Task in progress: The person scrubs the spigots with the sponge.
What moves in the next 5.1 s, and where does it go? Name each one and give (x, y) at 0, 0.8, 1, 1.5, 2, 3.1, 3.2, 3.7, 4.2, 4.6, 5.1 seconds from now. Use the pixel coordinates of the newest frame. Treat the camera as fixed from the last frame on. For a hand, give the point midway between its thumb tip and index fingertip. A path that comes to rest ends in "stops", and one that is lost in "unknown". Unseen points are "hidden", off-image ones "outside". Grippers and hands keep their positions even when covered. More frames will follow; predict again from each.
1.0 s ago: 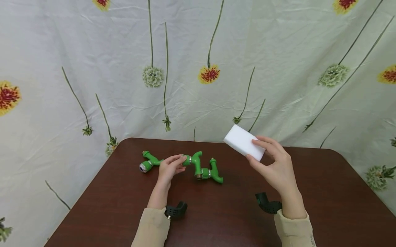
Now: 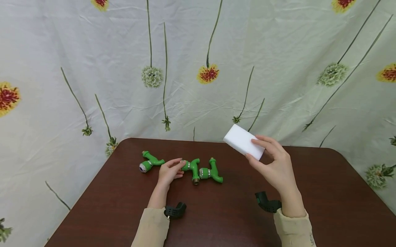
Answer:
white sponge: (244, 143) (243, 143) (242, 144) (242, 144) (241, 144) (237, 146) (236, 146) (230, 148) (219, 151) (219, 151) (238, 141)
green spigot: (150, 162) (150, 162) (150, 162) (150, 162) (151, 161) (178, 144) (182, 144) (202, 149) (211, 146) (214, 147) (216, 152)
left hand: (176, 160) (154, 153) (145, 152) (135, 157) (137, 162) (163, 149) (167, 149) (185, 152) (196, 154) stops
right hand: (242, 149) (241, 150) (240, 150) (240, 151) (239, 151) (235, 153) (234, 153) (228, 155) (217, 159) (218, 159) (234, 149)

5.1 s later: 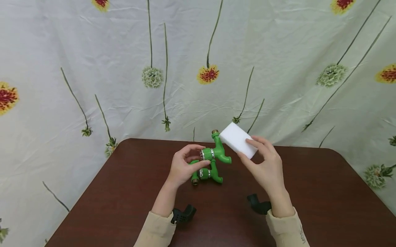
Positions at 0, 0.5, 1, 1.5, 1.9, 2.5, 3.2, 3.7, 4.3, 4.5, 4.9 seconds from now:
white sponge: (239, 141) (235, 144) (224, 149) (243, 140) (220, 153) (239, 147) (237, 147) (233, 146) (241, 140) (229, 147) (244, 138)
green spigot: (217, 152) (216, 152) (213, 157) (218, 152) (216, 137) (215, 150) (213, 152) (209, 153) (212, 156) (214, 160) (215, 159)
left hand: (199, 155) (198, 154) (200, 155) (199, 155) (198, 155) (197, 152) (201, 159) (200, 159) (203, 162) stops
right hand: (235, 149) (232, 152) (224, 156) (240, 147) (220, 159) (236, 152) (233, 152) (231, 153) (236, 148) (230, 152) (240, 146)

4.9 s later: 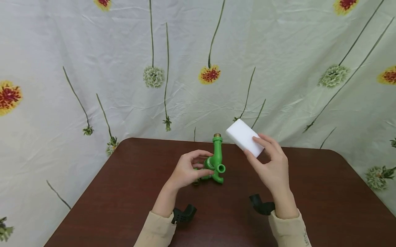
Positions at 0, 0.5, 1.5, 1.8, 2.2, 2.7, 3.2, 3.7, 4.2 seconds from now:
white sponge: (245, 139) (241, 143) (238, 142) (235, 142) (239, 143) (240, 142) (237, 140) (245, 140) (244, 139)
left hand: (206, 164) (205, 163) (205, 162) (205, 161) (204, 161) (205, 161) (205, 161) (204, 160) (201, 158)
right hand: (241, 146) (236, 149) (235, 150) (231, 151) (235, 150) (236, 149) (234, 149) (240, 147) (239, 147)

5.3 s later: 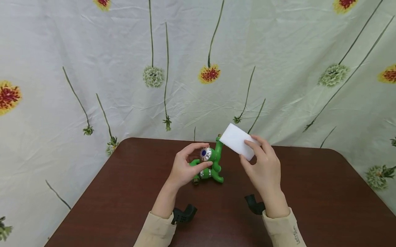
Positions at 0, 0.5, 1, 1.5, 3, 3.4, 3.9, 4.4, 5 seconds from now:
white sponge: (238, 142) (235, 145) (234, 143) (229, 147) (229, 147) (230, 145) (230, 145) (235, 141) (234, 145)
right hand: (235, 150) (234, 151) (232, 150) (227, 153) (227, 155) (228, 154) (226, 153) (231, 151) (231, 154)

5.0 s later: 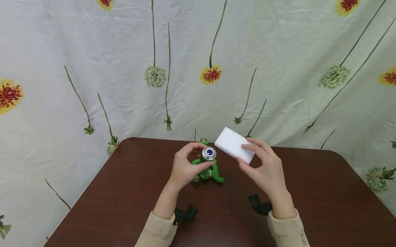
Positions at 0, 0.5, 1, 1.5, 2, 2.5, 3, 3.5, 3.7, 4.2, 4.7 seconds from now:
white sponge: (235, 145) (233, 149) (228, 154) (227, 155) (227, 152) (232, 147) (231, 146) (229, 146) (240, 141) (233, 144) (233, 143)
green spigot: (208, 153) (207, 153) (207, 155) (210, 161) (208, 159) (210, 153) (208, 151) (207, 151) (210, 149) (212, 151) (215, 153)
right hand: (232, 155) (232, 157) (229, 161) (229, 162) (228, 160) (232, 155) (229, 154) (227, 154) (236, 149) (231, 152) (231, 152)

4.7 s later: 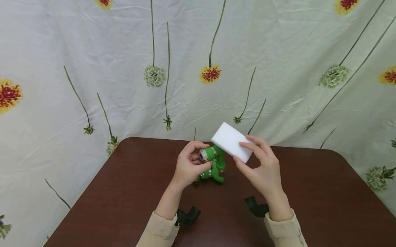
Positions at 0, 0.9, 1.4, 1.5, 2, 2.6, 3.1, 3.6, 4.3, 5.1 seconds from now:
white sponge: (233, 143) (230, 147) (228, 150) (226, 152) (235, 145) (235, 147) (243, 143) (245, 143) (253, 142) (230, 154)
green spigot: (214, 153) (217, 155) (213, 158) (210, 159) (213, 149) (211, 145) (213, 145) (213, 145) (211, 143) (206, 148)
left hand: (203, 155) (203, 157) (203, 157) (203, 156) (199, 154) (196, 151) (195, 151) (195, 150) (193, 149) (193, 146)
right hand: (230, 152) (229, 154) (228, 158) (227, 158) (234, 153) (235, 154) (241, 151) (243, 151) (249, 151) (229, 162)

